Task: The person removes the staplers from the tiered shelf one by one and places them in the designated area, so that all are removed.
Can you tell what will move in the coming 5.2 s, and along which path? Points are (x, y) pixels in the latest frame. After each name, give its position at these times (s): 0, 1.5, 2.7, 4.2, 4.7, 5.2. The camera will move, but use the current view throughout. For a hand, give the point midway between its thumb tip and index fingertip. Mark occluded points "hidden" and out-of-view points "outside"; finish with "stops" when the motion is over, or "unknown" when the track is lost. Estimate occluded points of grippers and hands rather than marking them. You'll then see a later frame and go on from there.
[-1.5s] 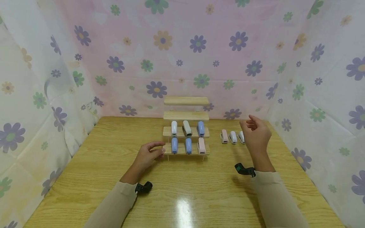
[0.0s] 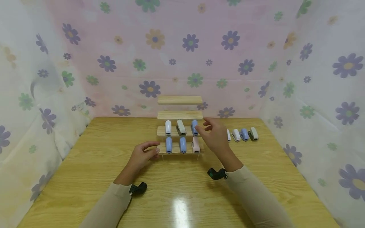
blue mini stapler: (195, 127) (195, 127) (210, 125) (219, 142) (217, 144) (216, 145)
right hand: (203, 122) (198, 128) (215, 127) (223, 145) (221, 147) (220, 149)

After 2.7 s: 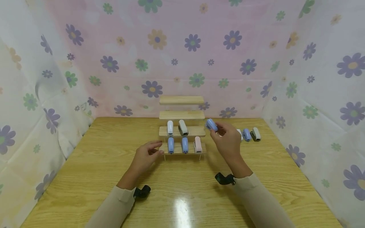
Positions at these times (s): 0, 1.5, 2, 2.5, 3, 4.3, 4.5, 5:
blue mini stapler: (212, 125) (221, 142) (219, 144) (218, 145) stops
right hand: (217, 127) (225, 145) (223, 147) (222, 149) (222, 150) (221, 139) (218, 135) (209, 128)

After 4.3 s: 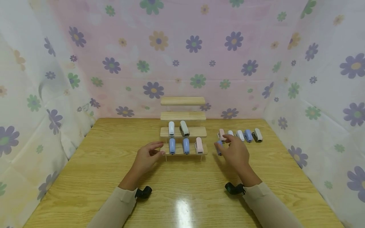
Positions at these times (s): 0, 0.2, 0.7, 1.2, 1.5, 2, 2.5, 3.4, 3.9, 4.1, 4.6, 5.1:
gray-green mini stapler: (184, 129) (184, 129) (184, 129) (184, 129) (184, 129) (184, 129) (184, 128) (185, 127) (192, 127) (195, 127) (203, 129) (213, 132)
right hand: (222, 140) (219, 136) (210, 129) (200, 128) (194, 130) (189, 131) (186, 132) (187, 133) (193, 131) (197, 132) (206, 134) (215, 137)

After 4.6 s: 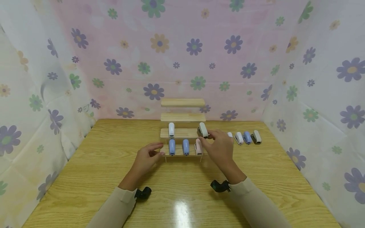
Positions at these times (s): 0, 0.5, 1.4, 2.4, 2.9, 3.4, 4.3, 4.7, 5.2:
gray-green mini stapler: (202, 130) (213, 133) (230, 139) (228, 146) (228, 147) stops
right hand: (205, 135) (215, 139) (233, 143) (232, 149) (231, 153) (231, 155) (231, 153) (231, 146) (225, 131)

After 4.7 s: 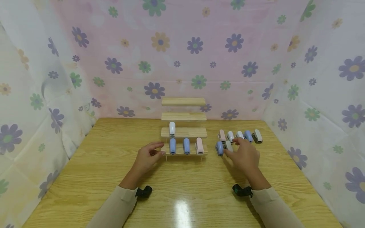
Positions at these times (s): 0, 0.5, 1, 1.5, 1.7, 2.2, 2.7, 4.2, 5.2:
right hand: (232, 145) (225, 131) (215, 124) (205, 120) (202, 121) (191, 121) (181, 124) (177, 130) (178, 131)

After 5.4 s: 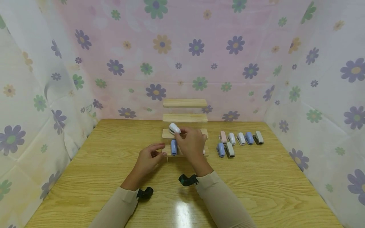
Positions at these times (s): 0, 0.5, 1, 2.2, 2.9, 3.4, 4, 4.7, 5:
white mini stapler: (175, 129) (181, 126) (189, 126) (222, 128) (237, 131) (240, 137) (239, 142) (239, 146) (238, 147)
right hand: (180, 132) (186, 128) (195, 128) (229, 131) (244, 134) (246, 140) (247, 147) (246, 151) (245, 155)

